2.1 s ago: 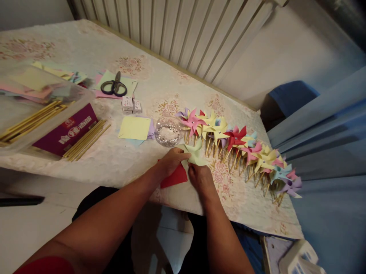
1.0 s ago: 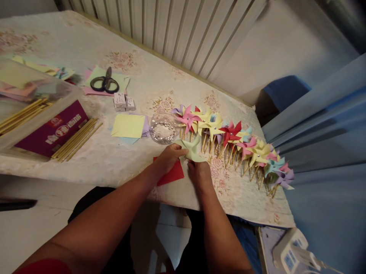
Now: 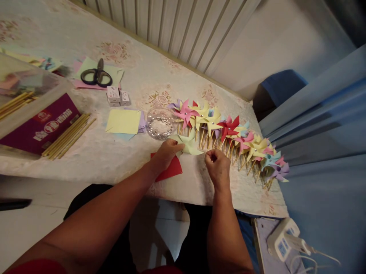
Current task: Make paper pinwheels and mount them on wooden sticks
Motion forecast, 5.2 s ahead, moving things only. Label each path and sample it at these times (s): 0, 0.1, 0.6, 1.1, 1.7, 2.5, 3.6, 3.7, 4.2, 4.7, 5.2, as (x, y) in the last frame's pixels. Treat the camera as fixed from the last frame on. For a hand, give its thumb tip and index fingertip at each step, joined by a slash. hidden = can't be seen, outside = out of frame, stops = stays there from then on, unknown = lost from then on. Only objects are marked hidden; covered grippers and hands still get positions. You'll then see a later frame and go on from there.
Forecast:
left hand: (187, 145)/(186, 147) (188, 146)/(186, 149) (190, 148)/(181, 152) (191, 148)/(184, 153) (187, 149)/(180, 154) (185, 150)/(183, 155) stops
right hand: (208, 156)/(206, 157) (206, 153)/(204, 155) (192, 150)/(190, 153) (191, 149)/(190, 152) (190, 150)/(189, 154) (191, 151)/(190, 155) (192, 152)/(190, 157) stops

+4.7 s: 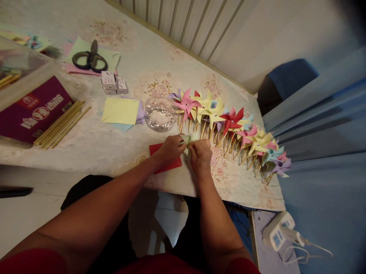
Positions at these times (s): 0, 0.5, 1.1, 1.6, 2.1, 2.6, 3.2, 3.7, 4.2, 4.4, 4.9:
right hand: (190, 145)/(189, 151) (191, 145)/(189, 152) (191, 145)/(189, 150) (189, 145)/(194, 142) (188, 146)/(188, 145) stops

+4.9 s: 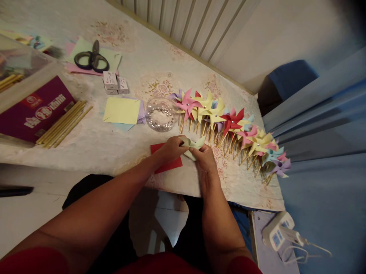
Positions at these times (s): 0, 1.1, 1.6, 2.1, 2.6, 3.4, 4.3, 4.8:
left hand: (188, 148)/(185, 149) (188, 148)/(188, 148) (190, 145)/(189, 143) (187, 142)/(187, 140) (188, 144)/(188, 142) (187, 148)/(189, 145) stops
right hand: (188, 148)/(188, 145) (189, 147)/(189, 144) (193, 147)/(191, 145) (200, 141)/(196, 143) (202, 144)/(203, 138) (191, 153)/(191, 149) (191, 152)/(192, 152) (200, 146)/(202, 141)

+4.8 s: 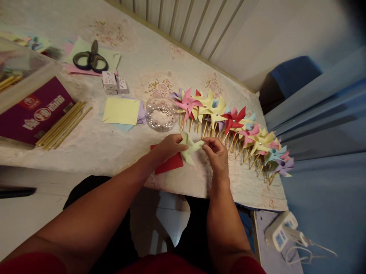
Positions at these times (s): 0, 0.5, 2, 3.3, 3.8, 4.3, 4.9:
pale green paper pinwheel: (190, 148) (190, 147) (188, 145) (187, 145) (188, 139) (189, 141) (188, 143)
left hand: (189, 148)/(191, 145) (189, 147)/(191, 142) (184, 147)/(187, 144) (189, 148)/(187, 143) (187, 140)/(187, 136) (189, 143)/(188, 144) (190, 146)/(189, 145)
right hand: (201, 145)/(203, 141) (207, 141)/(206, 139) (194, 142)/(188, 139) (193, 140)/(189, 135) (206, 156)/(207, 155) (187, 155)/(189, 150) (189, 153)/(189, 152)

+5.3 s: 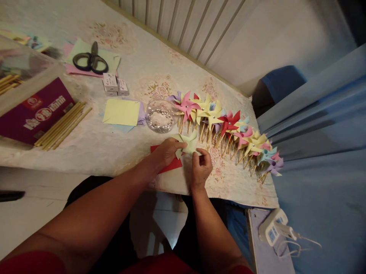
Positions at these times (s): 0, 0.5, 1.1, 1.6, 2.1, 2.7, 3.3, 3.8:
pale green paper pinwheel: (188, 145) (191, 148) (192, 150) (194, 149) (193, 149) (193, 151) (192, 152) (183, 143)
left hand: (189, 146)/(187, 145) (192, 151)/(192, 149) (192, 153)/(193, 151) (191, 147)/(190, 152) (191, 149)/(189, 153) (193, 154)/(192, 153) (192, 156)/(192, 153) (182, 144)/(182, 139)

